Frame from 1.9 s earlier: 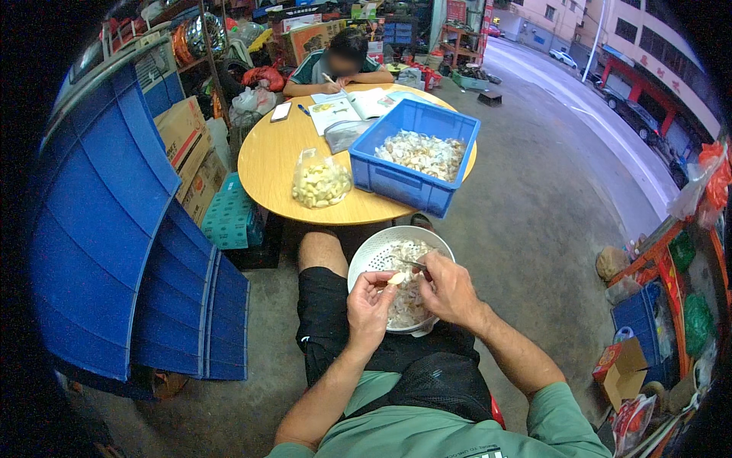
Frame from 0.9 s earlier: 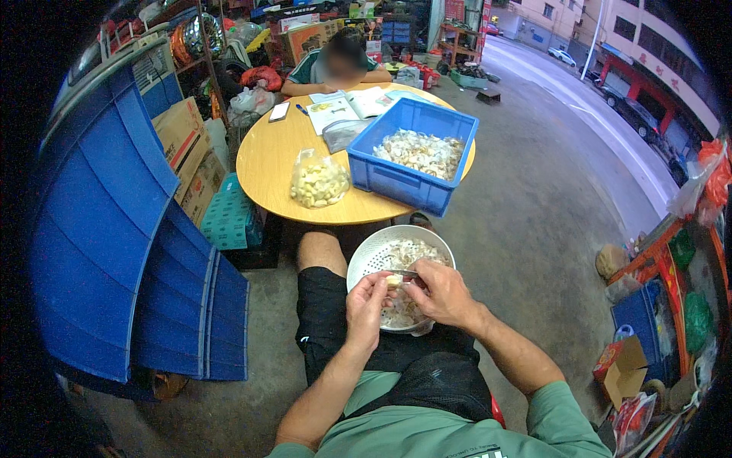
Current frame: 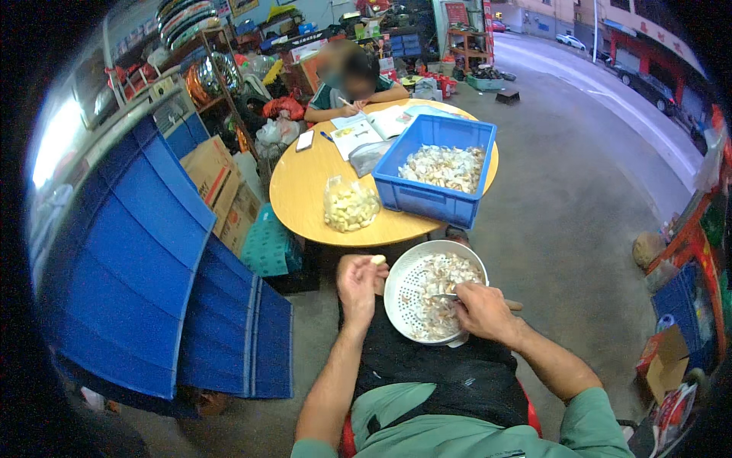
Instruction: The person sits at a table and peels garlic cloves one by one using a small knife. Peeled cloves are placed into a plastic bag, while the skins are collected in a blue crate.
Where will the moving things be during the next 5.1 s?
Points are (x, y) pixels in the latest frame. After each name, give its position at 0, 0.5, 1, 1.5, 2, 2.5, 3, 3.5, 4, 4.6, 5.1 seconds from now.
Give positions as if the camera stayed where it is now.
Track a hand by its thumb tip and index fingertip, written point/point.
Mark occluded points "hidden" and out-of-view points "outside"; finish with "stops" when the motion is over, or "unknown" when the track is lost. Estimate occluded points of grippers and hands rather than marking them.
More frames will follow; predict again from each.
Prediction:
small knife: (450, 297) (448, 303) (447, 312) (445, 314) (448, 310) (449, 310) (456, 309) (464, 305) (474, 288) (470, 295) (472, 296)
garlic clove: hidden hidden hidden hidden hidden hidden (427, 195) hidden hidden (438, 241) (422, 230)
left hand: (375, 261)/(375, 257) (343, 198)/(341, 193) (343, 205)/(345, 201) (385, 173)/(389, 170) (433, 190)/(439, 183) (440, 170)/(439, 176) (425, 186)/(431, 197) (398, 274)/(381, 283) (371, 277)/(365, 283) (434, 244)/(434, 237) (430, 234)/(427, 234)
right hand: (458, 306)/(462, 297) (460, 311)/(462, 303) (459, 319)/(458, 308) (458, 322)/(457, 311) (459, 319)/(460, 311) (460, 318)/(456, 307) (468, 316)/(462, 304) (472, 316)/(475, 312) (476, 301)/(482, 301) (474, 306)/(479, 303) (473, 308)/(479, 304)

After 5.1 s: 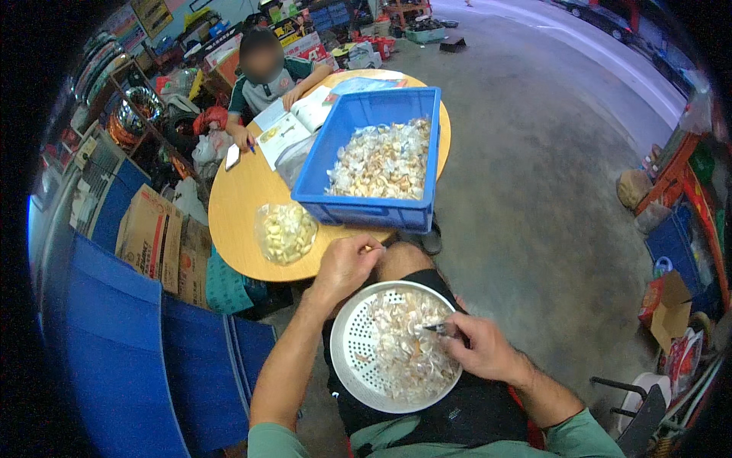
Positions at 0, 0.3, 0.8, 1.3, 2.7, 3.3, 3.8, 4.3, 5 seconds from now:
small knife: (441, 329) (439, 322) (406, 325) (386, 327) (393, 343) (403, 338) (396, 343) (400, 335) (399, 343)
garlic clove: (367, 248) hidden hidden hidden (386, 346) (394, 342) (391, 345) (374, 335) (391, 347)
left hand: (378, 253)/(376, 251) (382, 329)/(370, 323) (369, 345)/(373, 324) (389, 341)/(388, 314) (391, 350)/(385, 342) (394, 349)/(393, 336) (395, 351)/(395, 338) (371, 339)/(378, 324) (384, 351)/(392, 342)
right hand: (445, 343)/(452, 336) (445, 339)/(454, 335) (419, 342)/(424, 333) (393, 341)/(398, 329) (397, 353)/(409, 339) (398, 348)/(417, 339) (400, 352)/(418, 344) (401, 348)/(416, 338) (400, 353)/(410, 338)

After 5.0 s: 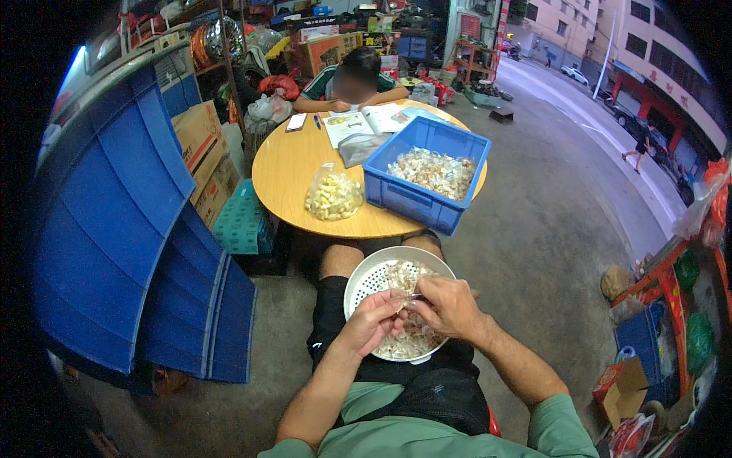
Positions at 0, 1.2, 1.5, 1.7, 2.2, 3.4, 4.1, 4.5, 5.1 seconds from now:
small knife: (414, 297) (411, 313) (413, 288) (411, 290) (415, 290) (413, 293) (410, 303) (415, 289) (417, 303)
garlic clove: (404, 301) (393, 295) (396, 296) (402, 298) (404, 296) (406, 299) (390, 290) (403, 297) (407, 309)
left hand: (398, 302)/(405, 298) (387, 289)/(397, 285) (388, 290)/(397, 285) (394, 292)/(401, 289) (397, 293)/(406, 290) (402, 299)/(410, 294) (383, 287)/(398, 284) (394, 292)/(401, 296) (404, 299)/(403, 304)
right hand: (412, 305)/(425, 294) (412, 320)/(420, 309) (417, 299)/(427, 292) (413, 300)/(424, 292) (413, 300)/(428, 292) (413, 301)/(430, 294) (412, 313)/(424, 305) (415, 305)/(430, 295) (413, 311)/(428, 297)

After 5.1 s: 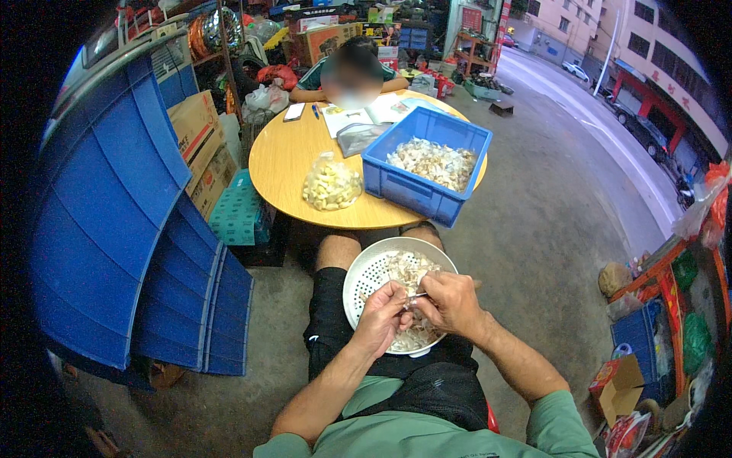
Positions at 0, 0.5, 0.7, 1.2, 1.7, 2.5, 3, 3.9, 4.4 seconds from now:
small knife: (417, 295) (416, 295) (415, 285) (416, 287) (416, 291) (417, 278) (417, 281) (419, 294) (415, 282)
garlic clove: (407, 301) (406, 300) (408, 295) (407, 296) (407, 295) (401, 286) (405, 285) (398, 286) (393, 282)
left hand: (404, 291)/(403, 296) (405, 292)/(403, 298) (404, 292)/(404, 297) (405, 293)/(405, 297) (399, 289)/(403, 291) (392, 285)/(400, 279) (400, 289)/(407, 284) (390, 285)/(404, 282) (383, 283)/(396, 277)

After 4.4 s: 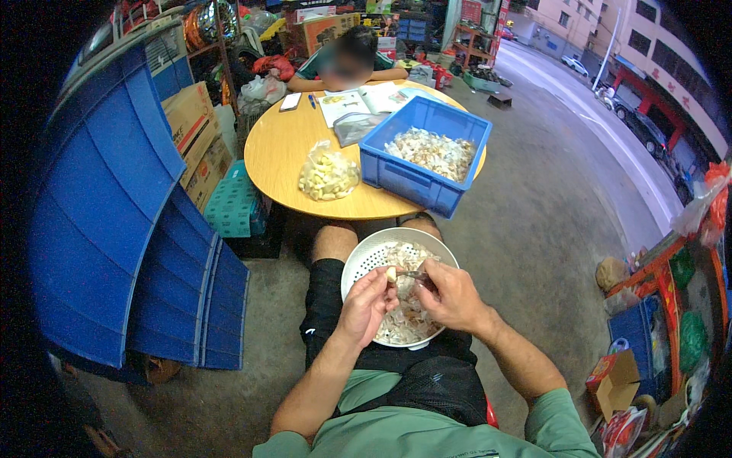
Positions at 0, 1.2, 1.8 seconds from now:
small knife: (413, 274) (416, 275) (414, 290)

